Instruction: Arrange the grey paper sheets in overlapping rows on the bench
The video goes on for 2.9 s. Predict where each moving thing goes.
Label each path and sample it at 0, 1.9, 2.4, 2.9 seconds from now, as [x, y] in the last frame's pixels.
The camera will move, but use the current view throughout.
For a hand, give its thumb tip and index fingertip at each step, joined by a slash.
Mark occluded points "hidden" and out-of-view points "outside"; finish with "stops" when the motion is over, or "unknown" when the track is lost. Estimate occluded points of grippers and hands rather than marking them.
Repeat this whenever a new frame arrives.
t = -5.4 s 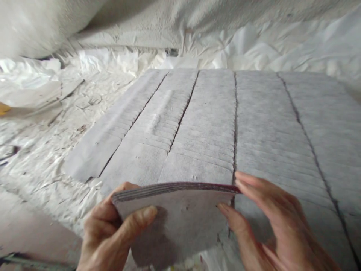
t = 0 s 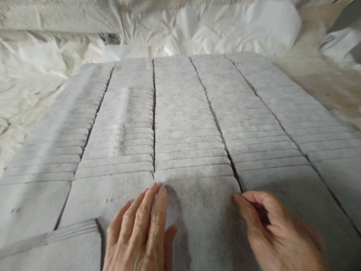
grey paper sheet: [202, 226] [169, 222] stops
grey paper sheet: hidden hidden outside [93, 242]
right hand: [248, 195]/[244, 202] [87, 247]/[90, 240] unknown

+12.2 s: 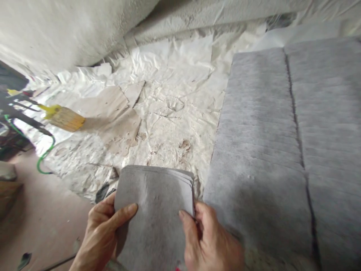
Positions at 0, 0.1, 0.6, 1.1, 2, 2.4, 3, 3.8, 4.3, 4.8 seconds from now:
stack of grey paper sheets: [155, 218] [154, 206] [155, 205] [150, 186] stops
grey paper sheet: hidden hidden hidden hidden hidden [247, 219] [256, 216] [260, 211] stops
left hand: [137, 205]/[133, 195] [141, 193]/[138, 186] [144, 188]/[136, 174] [149, 181]/[145, 164] unknown
right hand: [194, 210]/[193, 207] [188, 196]/[187, 198] [179, 187]/[180, 180] [181, 183]/[174, 192] unknown

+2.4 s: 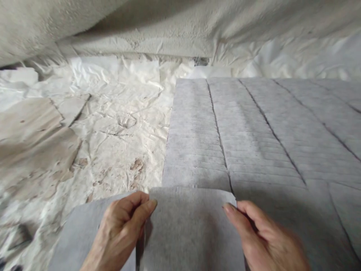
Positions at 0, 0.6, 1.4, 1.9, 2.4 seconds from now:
grey paper sheet: [191, 233] [199, 225] [200, 218] stops
left hand: [156, 198]/[141, 224] [170, 181]/[160, 195] [171, 179]/[171, 166] [173, 177]/[178, 163] [174, 173]/[165, 178]
right hand: [230, 204]/[229, 219] [244, 189]/[234, 201] [238, 185]/[230, 173] [228, 184]/[228, 185] [229, 177]/[230, 185]

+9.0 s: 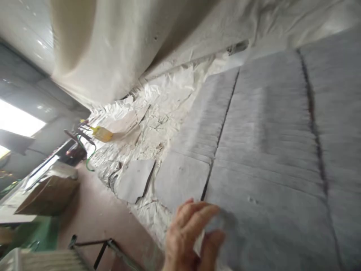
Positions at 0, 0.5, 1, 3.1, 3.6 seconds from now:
left hand: [222, 234]/[221, 210] [137, 179]/[139, 175] [137, 180]/[138, 180] unknown

